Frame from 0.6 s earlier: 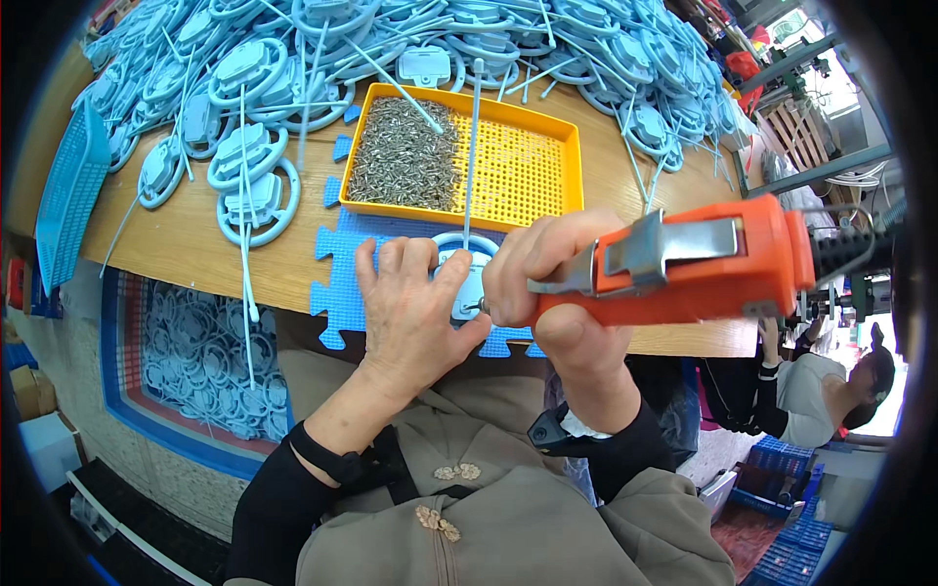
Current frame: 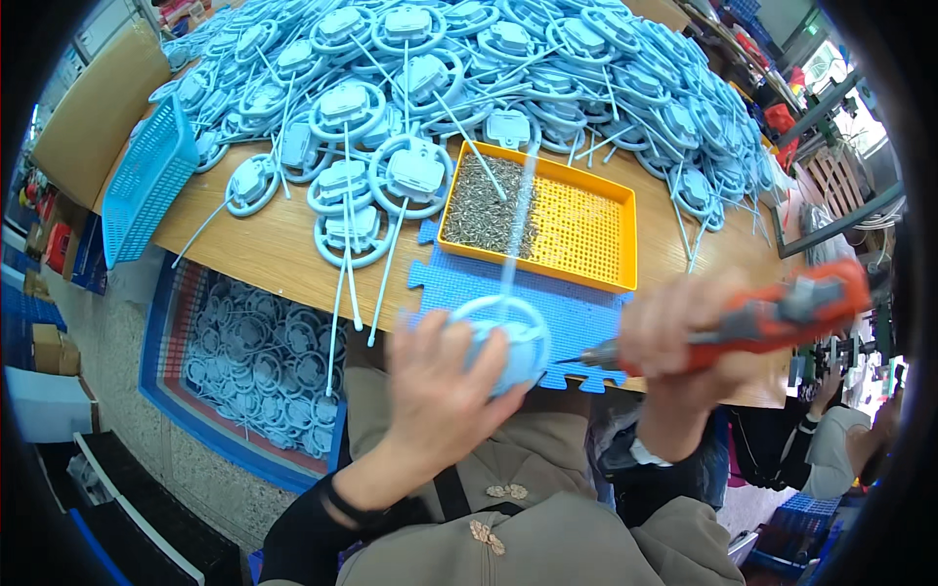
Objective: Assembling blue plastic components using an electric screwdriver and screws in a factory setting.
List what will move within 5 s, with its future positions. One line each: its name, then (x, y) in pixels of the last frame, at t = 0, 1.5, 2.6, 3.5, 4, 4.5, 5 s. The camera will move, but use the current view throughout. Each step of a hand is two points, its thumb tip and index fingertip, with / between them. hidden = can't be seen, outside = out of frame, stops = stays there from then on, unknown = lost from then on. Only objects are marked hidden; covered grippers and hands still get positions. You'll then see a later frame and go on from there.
orange electric screwdriver: (740, 322) (714, 231) (693, 255) (814, 274) (748, 242) (744, 229) (696, 190)
light blue plastic ring component with stem: (412, 174) (428, 152) (541, 304) (485, 417) hidden hidden hidden
light blue plastic ring component with stem: (346, 108) (346, 108) (346, 108) (346, 108) (346, 108) (339, 101) (488, 323)
left hand: (499, 385)/(489, 335) (397, 206)/(402, 140) (503, 382)/(528, 317) (424, 427)/(402, 388) (324, 280)/(283, 203) (327, 129)/(319, 142) (424, 379)/(415, 370)
right hand: (724, 363)/(693, 307) (677, 244)/(667, 223) (624, 285)/(612, 245) (819, 269)/(824, 228) (711, 222)/(721, 216) (693, 218)/(697, 203) (669, 193)/(636, 181)

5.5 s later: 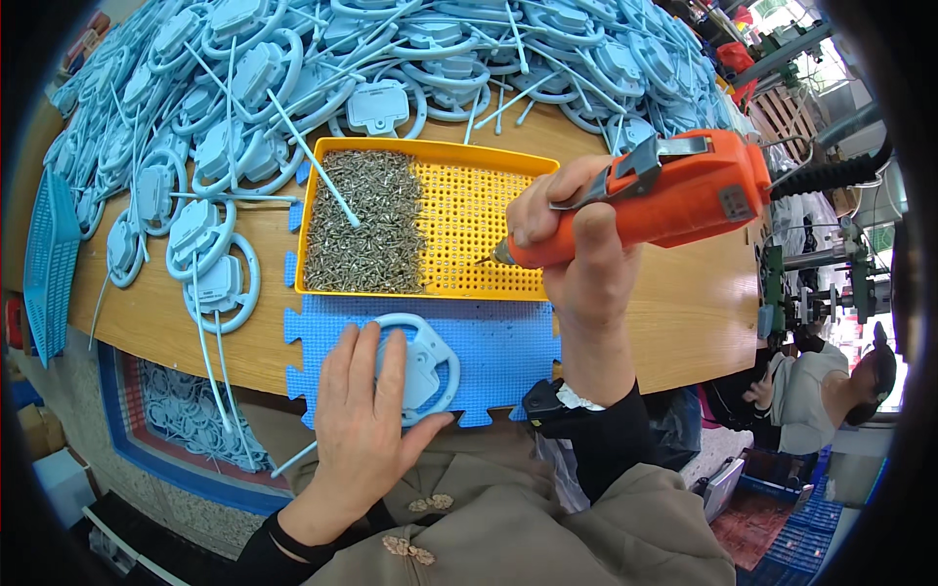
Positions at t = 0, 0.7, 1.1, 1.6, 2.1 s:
orange electric screwdriver: (645, 202) (683, 335) (640, 368) (723, 319) (658, 215)
light blue plastic ring component with stem: (406, 369) (426, 359) (425, 362) (369, 467) hidden
left hand: (433, 421)/(405, 342) (446, 376)/(423, 317) (448, 376)/(419, 321) (389, 487)/(368, 427) (195, 267)/(163, 209)
right hand: (591, 214)/(551, 186) (717, 409)/(579, 266) (510, 445)/(492, 322) (755, 389)/(659, 282) (613, 240)/(579, 193)

